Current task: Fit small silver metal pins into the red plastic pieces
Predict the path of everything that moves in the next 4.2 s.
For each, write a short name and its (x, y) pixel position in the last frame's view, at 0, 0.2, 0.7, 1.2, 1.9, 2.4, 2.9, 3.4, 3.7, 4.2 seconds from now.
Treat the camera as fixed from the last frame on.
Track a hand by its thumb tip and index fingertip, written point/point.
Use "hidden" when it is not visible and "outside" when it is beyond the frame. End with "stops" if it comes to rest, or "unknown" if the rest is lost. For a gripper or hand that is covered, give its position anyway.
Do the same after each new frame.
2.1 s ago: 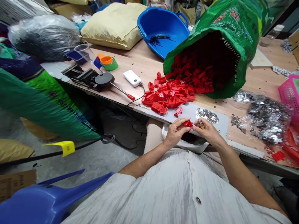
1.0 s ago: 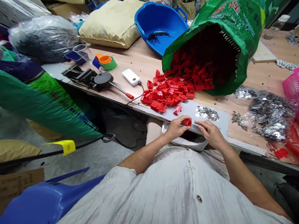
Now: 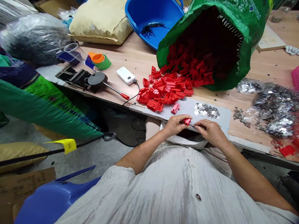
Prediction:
red plastic piece: (187, 121) (187, 121) (187, 121) (185, 123) (190, 130) (188, 132) (182, 133) hidden hidden hidden
left hand: (190, 127)/(192, 120) (190, 127)/(192, 120) (190, 127)/(192, 120) (190, 128)/(188, 120) (188, 124)/(189, 127) (187, 128)/(184, 131) (183, 132)/(179, 131) (187, 135)/(186, 132) (178, 116)/(178, 108) (180, 112)/(178, 105)
right hand: (196, 126)/(193, 127) (196, 126)/(193, 127) (195, 126)/(193, 128) (200, 130)/(196, 125) (196, 133)/(191, 127) (200, 128)/(194, 126) (236, 120)/(234, 116) (238, 114)/(239, 115) (236, 113)/(238, 115) (233, 117)/(231, 113)

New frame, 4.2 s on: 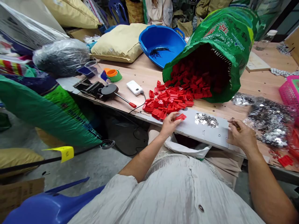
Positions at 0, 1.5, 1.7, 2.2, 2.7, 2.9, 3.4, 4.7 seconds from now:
red plastic piece: (180, 117) (193, 133) (195, 134) (196, 135) (197, 138) (196, 137) (197, 141) (196, 144)
small silver metal pin: hidden (209, 131) (202, 132) (200, 134) hidden hidden hidden hidden
left hand: (182, 120)/(180, 114) (195, 140)/(193, 128) (198, 142)/(196, 129) (199, 144)/(197, 131) (199, 147)/(199, 133) (199, 145)/(198, 133) (201, 150)/(201, 137) (199, 149)/(199, 141)
right hand: (231, 126)/(229, 122) (211, 132)/(211, 132) (205, 132)/(205, 133) (204, 136)/(200, 135) (202, 137)/(199, 136) (204, 136)/(199, 136) (200, 139)/(204, 139) (201, 145)/(199, 137)

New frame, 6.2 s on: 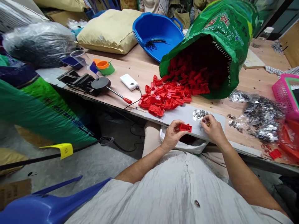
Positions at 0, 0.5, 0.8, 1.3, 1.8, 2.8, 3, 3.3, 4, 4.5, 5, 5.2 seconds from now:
small yellow-handled screwdriver: (206, 122) (202, 130) (204, 128) (197, 128) (194, 131) (193, 130) (192, 129) (192, 129) (197, 127) hidden hidden hidden
small silver metal pin: (201, 122) (194, 131) hidden hidden hidden hidden hidden hidden hidden hidden hidden hidden
left hand: (189, 132)/(185, 124) (192, 136)/(191, 124) (192, 134)/(190, 123) (190, 131)/(189, 123) (189, 130)/(191, 122) (189, 129)/(191, 124) (189, 129)/(190, 123) (188, 129)/(191, 124) (187, 123)/(184, 121) (185, 121)/(189, 123) (186, 121)/(188, 124) (185, 124)/(185, 127)
right hand: (201, 123)/(201, 122) (193, 131)/(196, 130) (195, 129)/(198, 130) (198, 130)/(193, 126) (194, 131)/(190, 129) (194, 130)/(190, 130) (194, 130)/(190, 129) (193, 130)/(190, 130) (197, 130)/(193, 125) (194, 131)/(189, 123) (197, 127)/(190, 125) (190, 132)/(188, 128)

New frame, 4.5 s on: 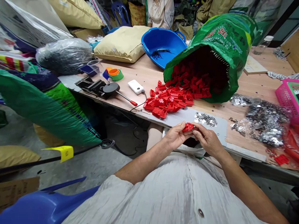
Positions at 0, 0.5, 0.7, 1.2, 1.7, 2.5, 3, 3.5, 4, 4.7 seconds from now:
red plastic piece: (188, 128) (190, 128) (188, 130) (181, 141) hidden hidden hidden hidden hidden hidden
left hand: (186, 122)/(189, 124) (187, 122)/(189, 125) (186, 124)/(186, 127) (187, 139)/(183, 139) (179, 130)/(181, 127) (168, 115)/(169, 114) (171, 117)/(172, 116) (173, 120)/(176, 118) (171, 120)/(170, 114) (176, 121)/(174, 115)
right hand: (194, 132)/(190, 124) (197, 127)/(191, 126) (191, 133)/(189, 129) (191, 141)/(190, 137) (194, 140)/(192, 138) (196, 138)/(193, 137) (225, 134)/(222, 132) (242, 134)/(243, 131) (239, 136)/(238, 133) (246, 138)/(243, 135)

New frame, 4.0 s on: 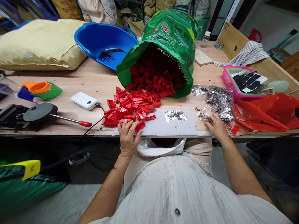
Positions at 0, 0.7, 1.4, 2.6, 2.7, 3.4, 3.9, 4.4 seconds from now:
red plastic piece: (140, 126) (143, 126) (160, 133) (158, 137) (157, 137) (160, 138) (162, 138) (165, 143)
small yellow-handled screwdriver: hidden hidden hidden (181, 133) (179, 134) (175, 136) (178, 131) (175, 135)
small silver metal pin: hidden hidden (195, 125) (168, 133) (167, 135) hidden hidden hidden
left hand: (141, 130)/(138, 124) (144, 130)/(141, 124) (163, 138)/(160, 131) (163, 140)/(160, 132) (164, 140)/(159, 132) (166, 141)/(163, 132) (167, 143)/(163, 133) (169, 147)/(168, 138)
right hand: (206, 122)/(205, 120) (211, 123)/(208, 121) (197, 126)/(198, 125) (173, 136)/(172, 134) (172, 137)/(171, 136) (168, 136)/(165, 136) (170, 135)/(171, 134) (168, 140)/(173, 138)

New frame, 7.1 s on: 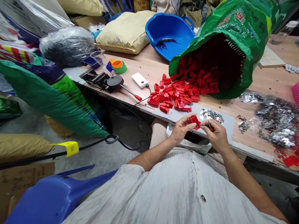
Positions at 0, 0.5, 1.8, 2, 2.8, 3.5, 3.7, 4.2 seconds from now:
red plastic piece: (194, 122) (196, 123) (194, 122) (195, 122) (195, 123) (194, 122) (197, 124) (198, 128)
left hand: (196, 125)/(196, 115) (198, 126)/(199, 116) (198, 128)/(198, 121) (199, 129)/(201, 121) (198, 128)/(200, 122) (200, 128)/(198, 120) (199, 121)/(195, 123) (198, 122)/(196, 126)
right hand: (202, 126)/(201, 127) (203, 130)/(198, 130) (203, 130)/(200, 127) (203, 129)/(200, 127) (202, 129)/(199, 129) (207, 131)/(203, 127) stops

